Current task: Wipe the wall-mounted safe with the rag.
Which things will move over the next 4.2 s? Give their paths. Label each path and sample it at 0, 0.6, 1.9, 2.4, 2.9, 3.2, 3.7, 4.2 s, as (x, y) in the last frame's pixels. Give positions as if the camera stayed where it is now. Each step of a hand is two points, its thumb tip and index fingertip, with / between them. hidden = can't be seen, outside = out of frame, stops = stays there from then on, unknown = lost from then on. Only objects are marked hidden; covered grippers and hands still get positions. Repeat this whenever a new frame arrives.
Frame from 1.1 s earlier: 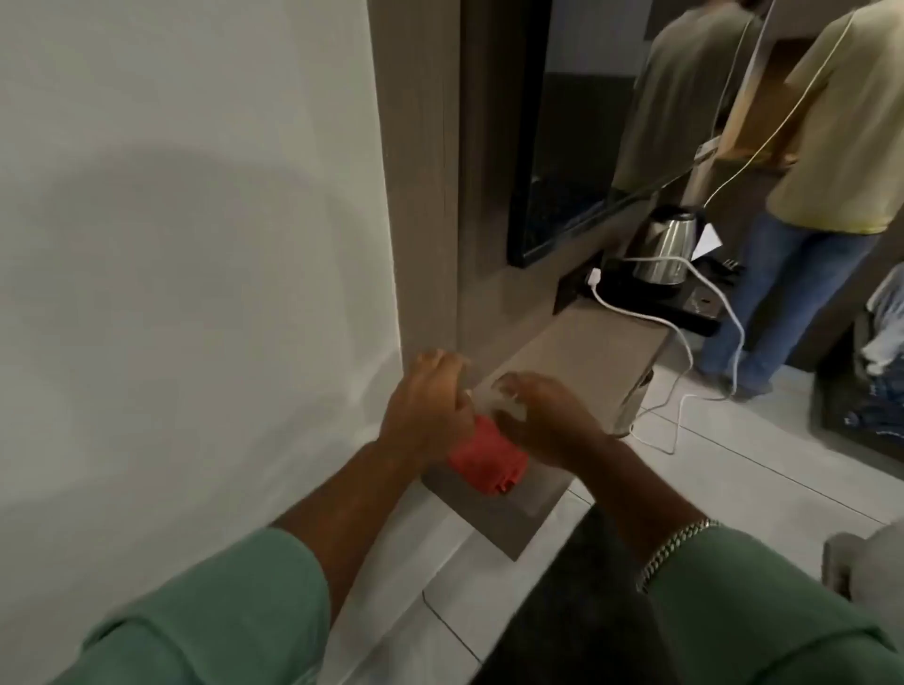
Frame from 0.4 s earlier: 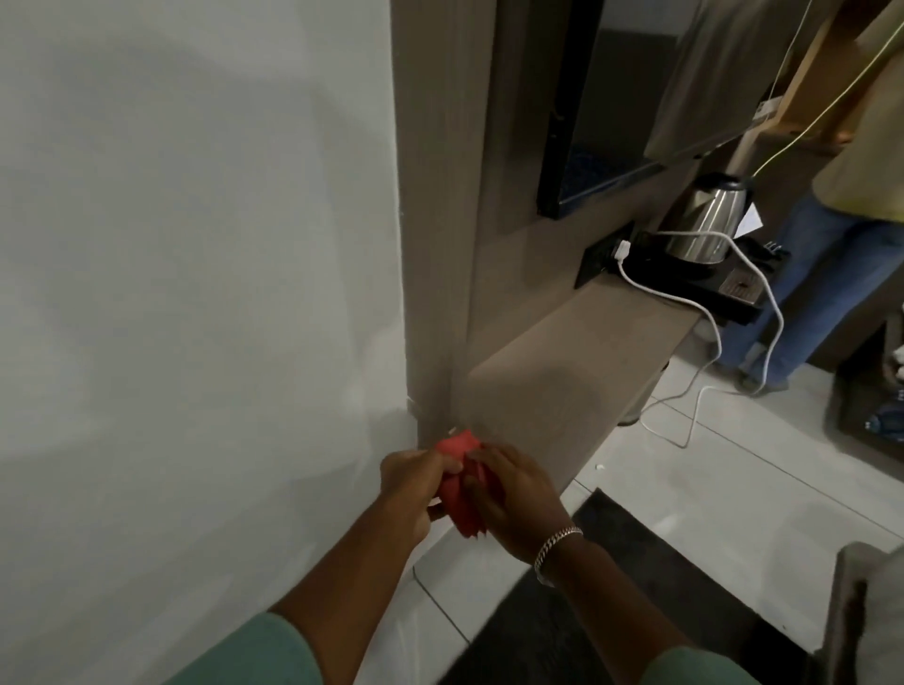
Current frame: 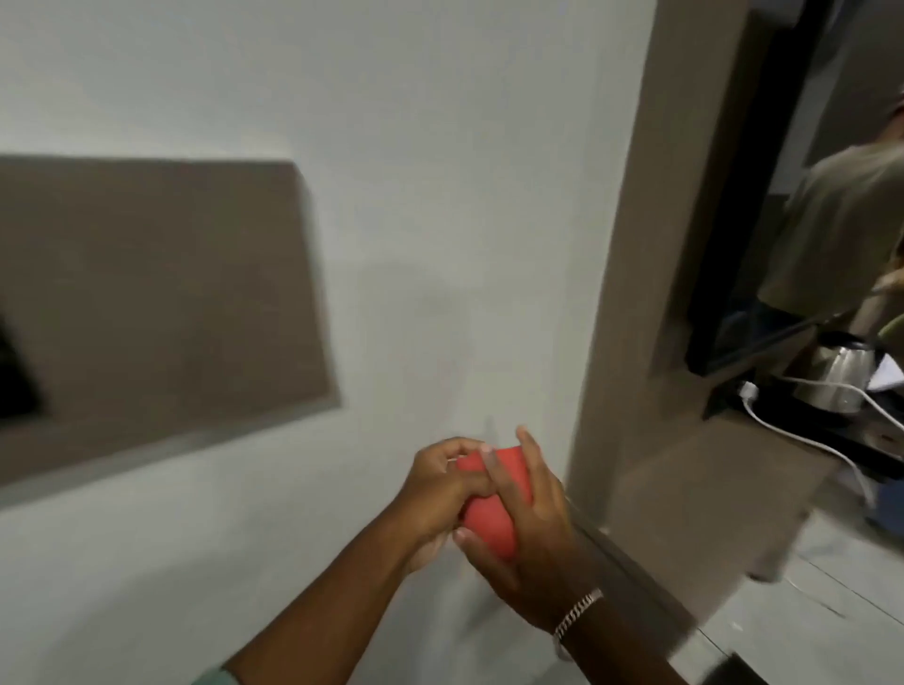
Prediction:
red folded rag: (493, 500) outside outside outside outside outside outside outside
left hand: (488, 481)/(489, 456) outside outside outside outside outside outside outside
right hand: (441, 533)/(468, 445) outside outside outside outside/(48, 299) outside/(49, 359) outside outside

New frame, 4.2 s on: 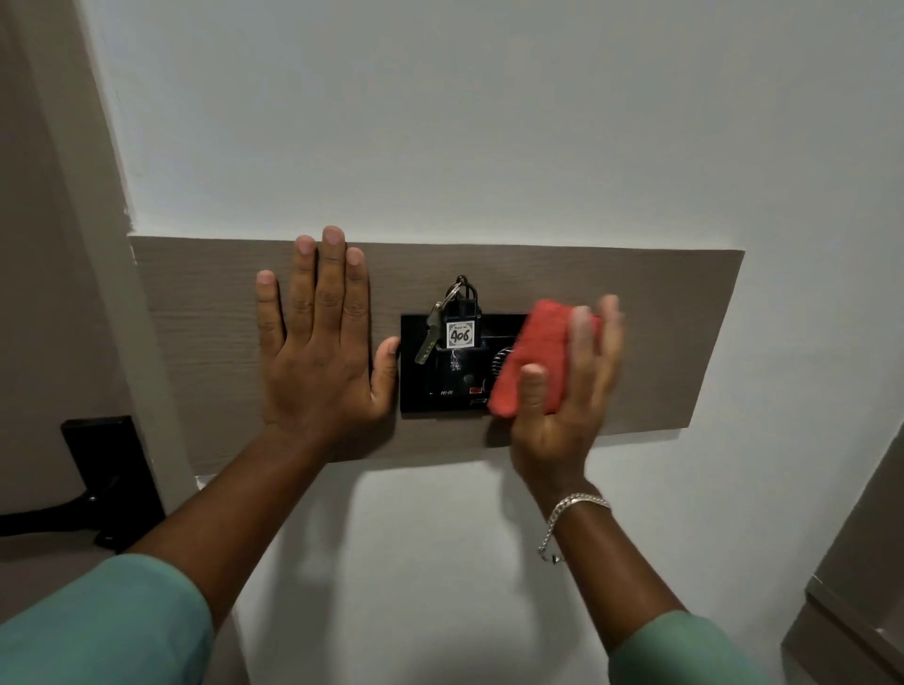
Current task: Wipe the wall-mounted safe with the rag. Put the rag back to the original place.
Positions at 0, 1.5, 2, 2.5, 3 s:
red folded rag: (545, 359) (541, 391) (594, 463) (883, 607) outside
left hand: (388, 325)/(343, 241) (392, 385)/(348, 314) (599, 452)/(592, 434) (872, 584)/(866, 581) outside/(884, 630)
right hand: (528, 357)/(565, 305) (513, 390)/(534, 341) (594, 490)/(632, 408) outside/(892, 588) outside

